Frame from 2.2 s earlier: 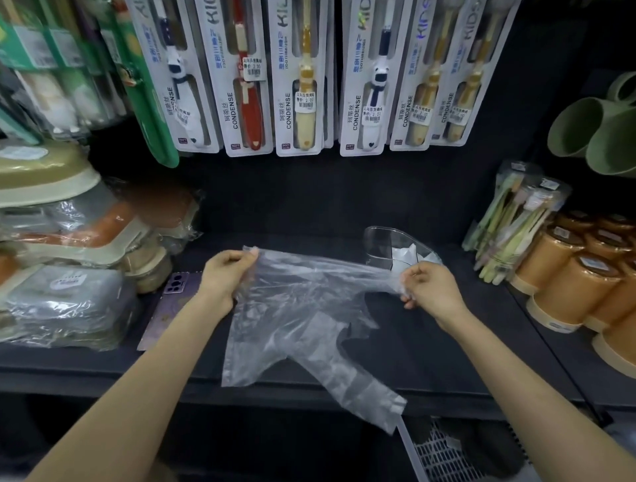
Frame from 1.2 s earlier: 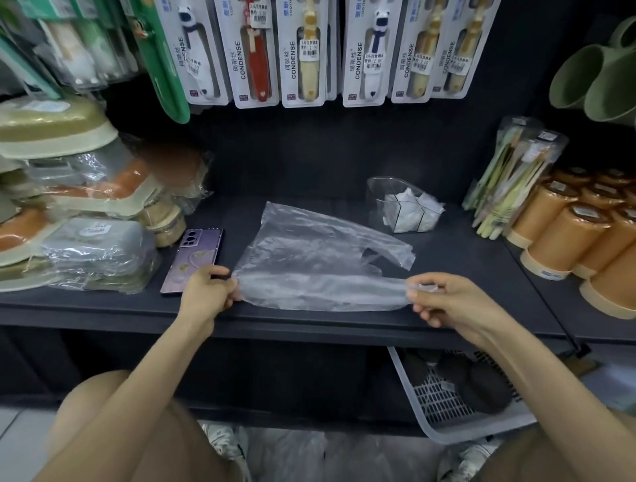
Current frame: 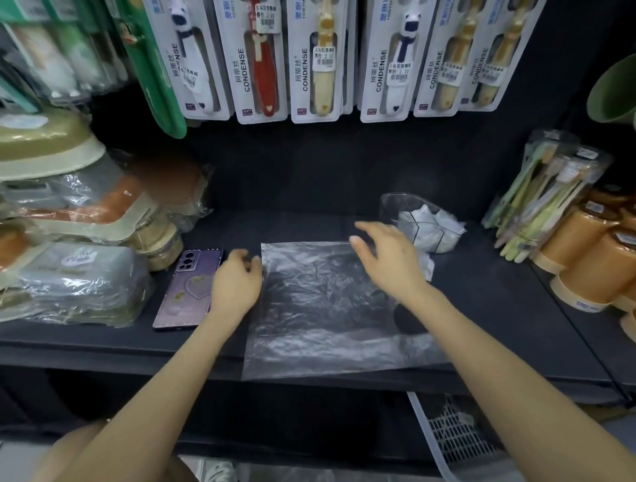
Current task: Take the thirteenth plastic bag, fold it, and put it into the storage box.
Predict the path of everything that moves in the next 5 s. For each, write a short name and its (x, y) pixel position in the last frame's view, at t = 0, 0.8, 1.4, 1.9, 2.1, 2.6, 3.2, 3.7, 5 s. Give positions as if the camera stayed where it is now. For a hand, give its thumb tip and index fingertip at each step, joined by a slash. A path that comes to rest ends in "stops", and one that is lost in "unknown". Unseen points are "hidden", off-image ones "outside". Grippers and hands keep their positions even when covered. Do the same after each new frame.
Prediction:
clear plastic bag: (328, 310) (314, 320) (320, 324) (328, 328) (337, 329) (329, 317) (327, 325) (326, 317) (330, 309)
left hand: (255, 258)/(248, 257) (268, 236)/(272, 243) (271, 235)/(262, 244) (314, 278)/(301, 252) (310, 278)/(299, 252) (292, 341)/(287, 303) (285, 335)/(287, 321) (242, 284)/(265, 301) (317, 318)/(303, 272)
right hand: (352, 236)/(358, 224) (373, 261)/(392, 284) (394, 256)/(400, 271) (323, 284)/(333, 259) (375, 280)/(385, 262) (300, 343)/(309, 301) (346, 385)/(343, 366) (357, 294)/(372, 308) (337, 288)/(338, 260)

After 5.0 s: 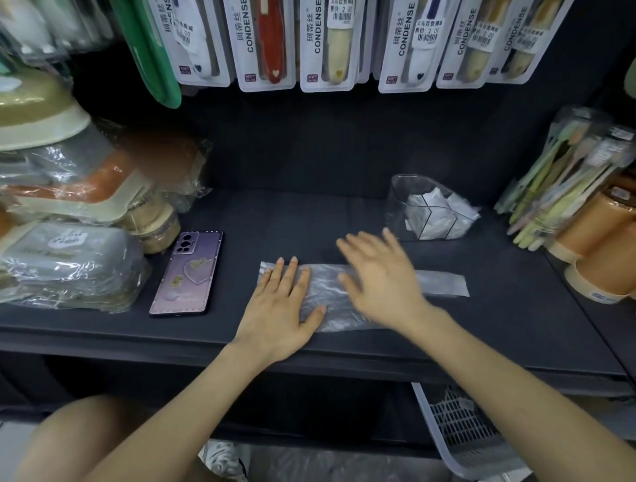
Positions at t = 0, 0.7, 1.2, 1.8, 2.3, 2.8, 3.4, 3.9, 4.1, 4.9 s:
clear plastic bag: (336, 296) (345, 299) (352, 301) (356, 304) (351, 300) (355, 298) (353, 300) (374, 302) stops
left hand: (322, 306)/(307, 257) (324, 306)/(309, 260) (326, 309)/(307, 257) (304, 324)/(303, 301) (287, 278)/(287, 290) (318, 288)/(313, 273) (330, 302)/(325, 262) (331, 304)/(327, 262) (331, 305)/(326, 264) (341, 300)/(332, 287)
right hand: (344, 274)/(345, 245) (356, 294)/(358, 258) (378, 325)/(381, 298) (381, 315)/(381, 325) (375, 287)/(386, 302) (381, 289)/(382, 301) (368, 281)/(367, 269) (437, 316)/(425, 281) (347, 303)/(347, 280) (444, 312)/(443, 316)

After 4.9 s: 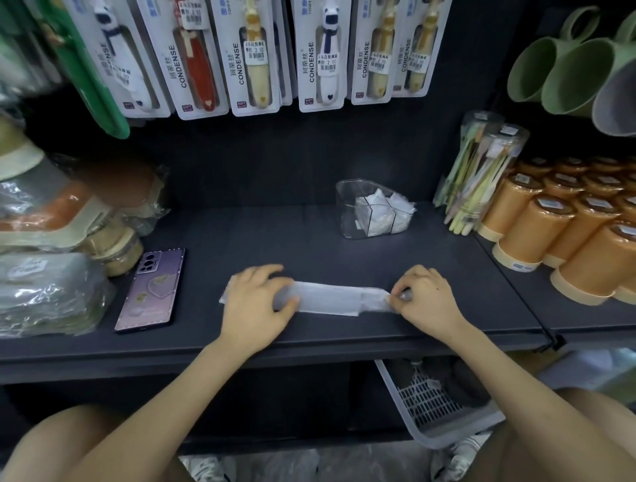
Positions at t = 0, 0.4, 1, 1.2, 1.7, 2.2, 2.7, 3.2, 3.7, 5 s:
clear plastic bag: (328, 299) (332, 307) (314, 274) (304, 270) (305, 288) (291, 299) (299, 301) (301, 307) (300, 301) (323, 284)
left hand: (296, 295)/(290, 286) (360, 337)/(346, 307) (320, 273)/(321, 292) (311, 275)/(322, 275) (304, 276)/(302, 257) (252, 260)/(249, 245) (291, 304)/(301, 279) (296, 287)/(302, 263) (275, 279)/(274, 256) (317, 285)/(319, 283)
right hand: (391, 296)/(391, 300) (388, 309)/(388, 309) (362, 241)/(357, 245) (327, 279)/(323, 285) (324, 287)/(328, 297) (312, 294)/(318, 301) (318, 280)/(319, 286) (311, 312)/(310, 281) (343, 299)/(352, 284) (360, 242)/(365, 246)

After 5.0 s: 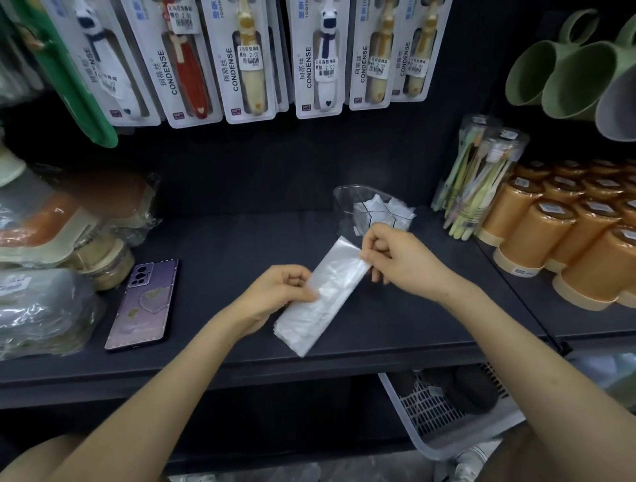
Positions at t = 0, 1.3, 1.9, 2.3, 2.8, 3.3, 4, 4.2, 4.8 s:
clear plastic bag: (324, 296) (332, 311) (357, 274) (391, 237) (389, 192) (378, 232) (374, 242) (371, 244) (376, 241)
clear plastic storage box: (372, 211) (372, 211) (372, 211) (372, 211) (372, 216) (367, 224) (366, 233) stops
left hand: (318, 297)/(319, 295) (332, 274)/(332, 287) (353, 285)/(348, 273) (371, 248)/(364, 235) (367, 223)/(335, 185) (357, 256)/(340, 196) (356, 271)/(344, 204) stops
right hand: (361, 252)/(366, 256) (345, 282)/(336, 282) (372, 258)/(370, 261) (398, 242)/(398, 245) (396, 197)/(403, 195) (389, 230)/(392, 234) (358, 248)/(362, 226) (356, 252)/(359, 228) (364, 246)/(373, 226)

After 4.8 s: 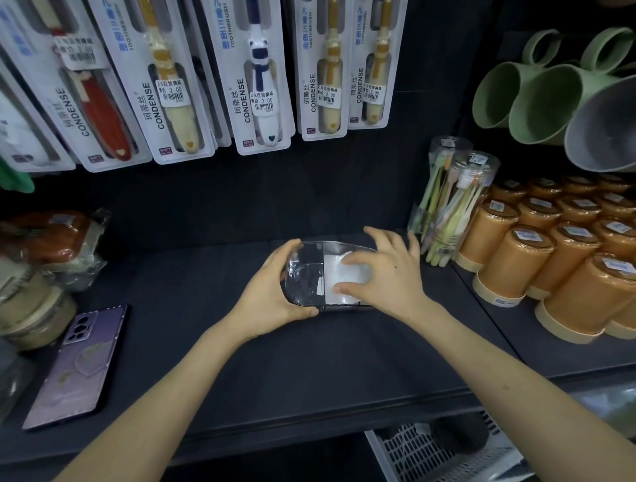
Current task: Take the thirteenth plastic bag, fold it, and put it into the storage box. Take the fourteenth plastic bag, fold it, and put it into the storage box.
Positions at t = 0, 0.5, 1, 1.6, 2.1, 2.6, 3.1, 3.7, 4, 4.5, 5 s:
clear plastic storage box: (330, 275) (331, 276) (330, 276) (328, 279) (326, 276) (327, 276) (326, 276) (327, 275) (324, 269) (332, 262) (332, 262)
left hand: (320, 314)/(305, 240) (319, 313)/(303, 241) (312, 316)/(301, 242) (314, 316)/(300, 243) (314, 313)/(297, 242) (311, 312)/(295, 242) (312, 310)/(296, 241) (310, 299)/(293, 238) (310, 292)/(278, 237) (215, 426)/(212, 388) (216, 421)/(214, 379)
right hand: (331, 283)/(342, 259) (332, 271)/(327, 265) (327, 290)/(322, 261) (319, 295)/(322, 266) (320, 280)/(325, 264) (341, 274)/(340, 264) (327, 274)/(333, 274) (331, 273)/(338, 259) (364, 297)/(362, 293) outside outside

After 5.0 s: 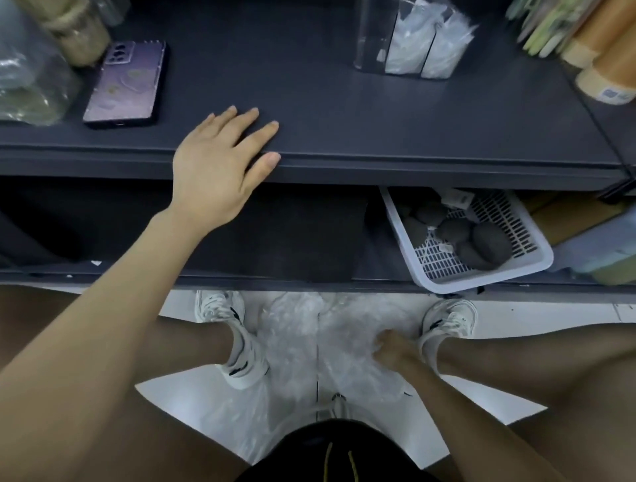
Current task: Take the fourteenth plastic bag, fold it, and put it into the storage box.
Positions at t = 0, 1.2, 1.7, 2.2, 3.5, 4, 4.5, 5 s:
clear plastic bag: (363, 350) (398, 127) (352, 100) (341, 19) (389, 13) outside outside (337, 12)
left hand: (273, 146)/(267, 122) (335, 108)/(345, 104) (260, 40)/(279, 15) outside outside outside outside outside
right hand: (375, 349)/(379, 343) outside/(532, 11) outside outside outside outside outside outside

